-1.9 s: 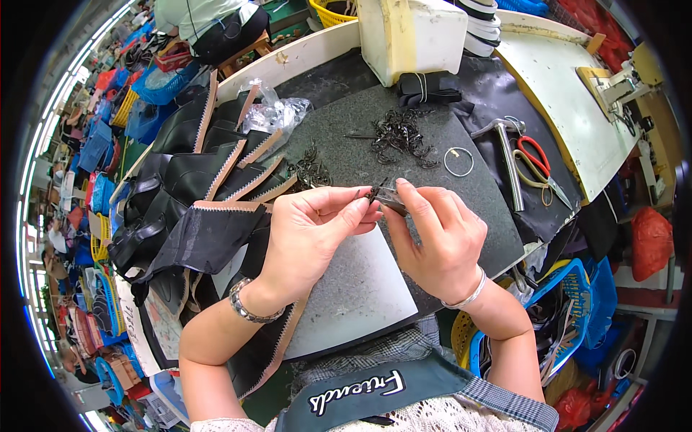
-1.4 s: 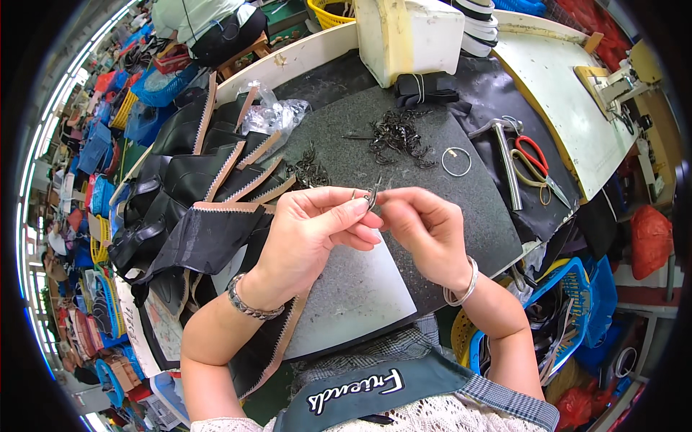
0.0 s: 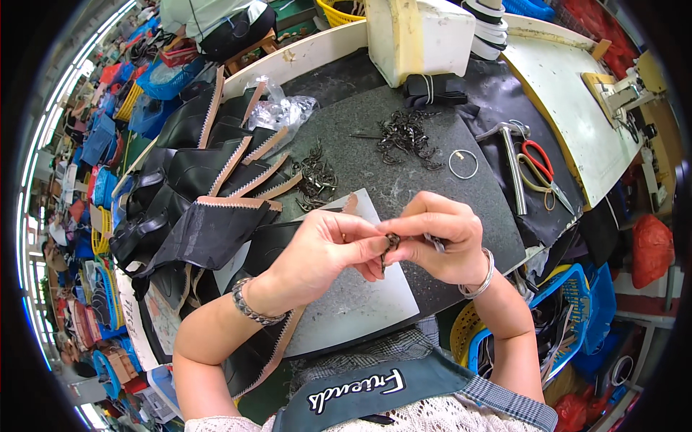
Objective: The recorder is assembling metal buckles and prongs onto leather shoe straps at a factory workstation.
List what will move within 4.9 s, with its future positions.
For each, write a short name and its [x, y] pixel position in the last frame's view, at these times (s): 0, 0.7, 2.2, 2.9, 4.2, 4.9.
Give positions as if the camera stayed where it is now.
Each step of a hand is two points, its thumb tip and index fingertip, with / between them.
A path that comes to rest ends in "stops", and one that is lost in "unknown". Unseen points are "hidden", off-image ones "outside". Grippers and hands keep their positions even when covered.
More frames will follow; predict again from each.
small metal thread snips: [435, 241] [443, 133] [423, 214] [426, 223] [442, 148] [392, 196]
small dark metal buckle: hidden [319, 150] [379, 207] [365, 202] [411, 133] hidden
left hand: [381, 236]/[392, 241] [323, 160]/[310, 160] [369, 219]/[376, 210] [358, 200]/[370, 178] [333, 170]/[326, 162] [356, 201]/[363, 185]
right hand: [388, 261]/[384, 226] [416, 131]/[421, 118] [378, 222]/[382, 183] [380, 222]/[385, 188] [414, 143]/[418, 131] [393, 205]/[401, 185]

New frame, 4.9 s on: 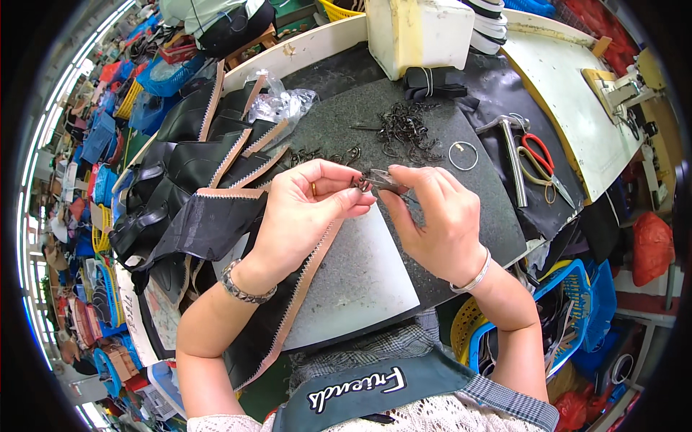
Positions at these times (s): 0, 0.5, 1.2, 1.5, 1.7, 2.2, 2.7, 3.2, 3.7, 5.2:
small metal thread snips: [390, 184] [401, 199] [417, 240] [444, 212] [426, 223] [436, 231] [428, 242] [437, 139] [439, 147] [397, 194]
small dark metal buckle: [362, 185] [371, 195] [370, 210] [379, 197] [381, 180] [384, 220] [386, 221] [411, 127] hidden hidden
small dark metal buckle: hidden hidden hidden hidden hidden hidden hidden hidden [359, 161] [371, 194]
left hand: [355, 190]/[362, 173] [363, 205]/[370, 195] [365, 212]/[370, 209] [378, 206]/[378, 183] [357, 190]/[365, 170] [371, 214]/[381, 216] [378, 216]/[385, 223] [360, 153]/[348, 144] [362, 167]/[355, 150] [362, 205]/[368, 188]
right hand: [392, 194]/[400, 173] [384, 204]/[387, 184] [375, 211]/[380, 186] [391, 191]/[400, 178] [382, 202]/[394, 194] [384, 239]/[383, 202] [384, 230]/[383, 202] [413, 133]/[418, 120] [409, 142]/[408, 139] [394, 201]/[404, 181]

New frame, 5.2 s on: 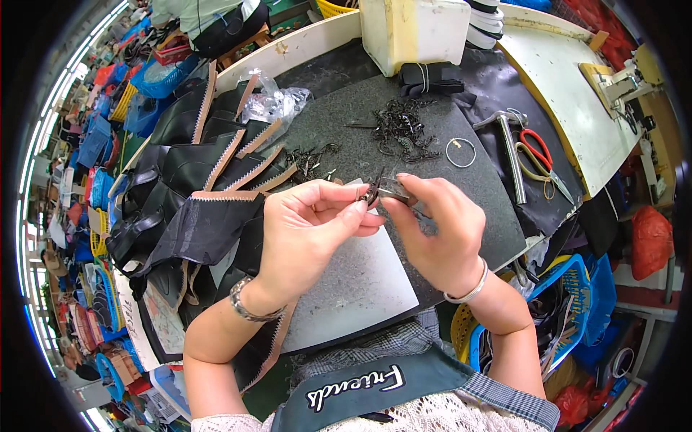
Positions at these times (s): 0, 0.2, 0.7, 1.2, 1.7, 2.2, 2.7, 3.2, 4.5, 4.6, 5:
small metal thread snips: [396, 194] [395, 200] [425, 206] [428, 225] [436, 209] [438, 236] [441, 139] hidden [405, 233] [407, 236] [418, 217]
small dark metal buckle: [369, 195] [377, 196] [372, 206] [378, 204] [369, 216] [387, 244] [401, 148] hidden hidden hidden hidden
small dark metal buckle: hidden hidden hidden hidden hidden hidden hidden [338, 148] [364, 198] [365, 200] [358, 184]
left hand: [359, 207]/[365, 189] [361, 205]/[373, 187] [365, 211]/[373, 198] [371, 212]/[379, 195] [361, 205]/[369, 196] [382, 242]/[385, 240] [352, 158]/[347, 139] [331, 136]/[333, 133] [355, 200]/[361, 191] [358, 202]/[364, 194] [348, 188]/[360, 167]
right hand: [393, 201]/[402, 181] [392, 210]/[388, 192] [380, 208]/[395, 171] [387, 197]/[397, 188] [382, 225]/[389, 174] [391, 256]/[388, 229] [401, 144]/[410, 140] [410, 146]/[418, 125] [374, 199]/[378, 168] [374, 195]/[376, 177] [369, 216]/[372, 175]

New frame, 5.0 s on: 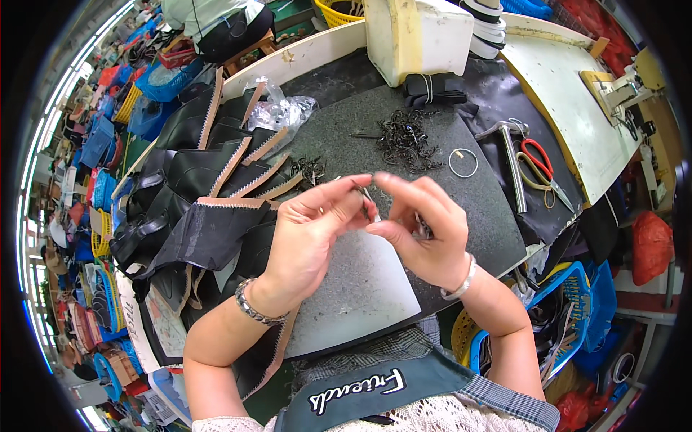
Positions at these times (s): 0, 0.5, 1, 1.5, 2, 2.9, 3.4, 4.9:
small metal thread snips: [422, 227] [425, 251] [432, 148] [385, 182] [393, 196] [414, 202] [407, 209] [431, 252]
small dark metal buckle: [364, 194] [381, 250] hidden hidden hidden hidden hidden hidden
small dark metal buckle: hidden hidden [321, 166] [345, 169] [362, 190] [358, 193] [368, 194] [387, 239]
left hand: [354, 198]/[366, 177] [383, 239]/[380, 234] [319, 170]/[316, 156] [334, 162]/[336, 158] [350, 189]/[348, 186] [347, 196]/[348, 192] [356, 203]/[356, 199] [377, 240]/[380, 236]
right hand: [374, 225]/[378, 186] [390, 245]/[381, 233] [408, 142]/[415, 130] [381, 191]/[391, 167] [392, 207]/[405, 185] [389, 201]/[403, 180] [379, 206]/[395, 186] [385, 257]/[382, 219]

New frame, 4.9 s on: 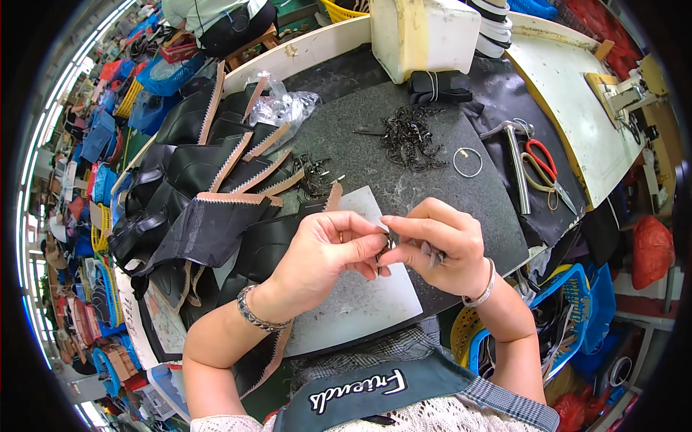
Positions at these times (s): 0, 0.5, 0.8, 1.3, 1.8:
small metal thread snips: [434, 254] [446, 160] [454, 140] [415, 204] hidden
small dark metal buckle: [389, 240] [407, 150] hidden hidden hidden
small dark metal buckle: hidden hidden [326, 147] [382, 201] hidden
left hand: [379, 240]/[382, 237] [328, 166]/[327, 148] [326, 155]/[322, 150] [368, 196]/[386, 205] [387, 211]/[402, 199]
right hand: [387, 257]/[385, 219] [410, 146]/[416, 142] [419, 133]/[430, 121] [373, 207]/[379, 174] [400, 214]/[423, 153]

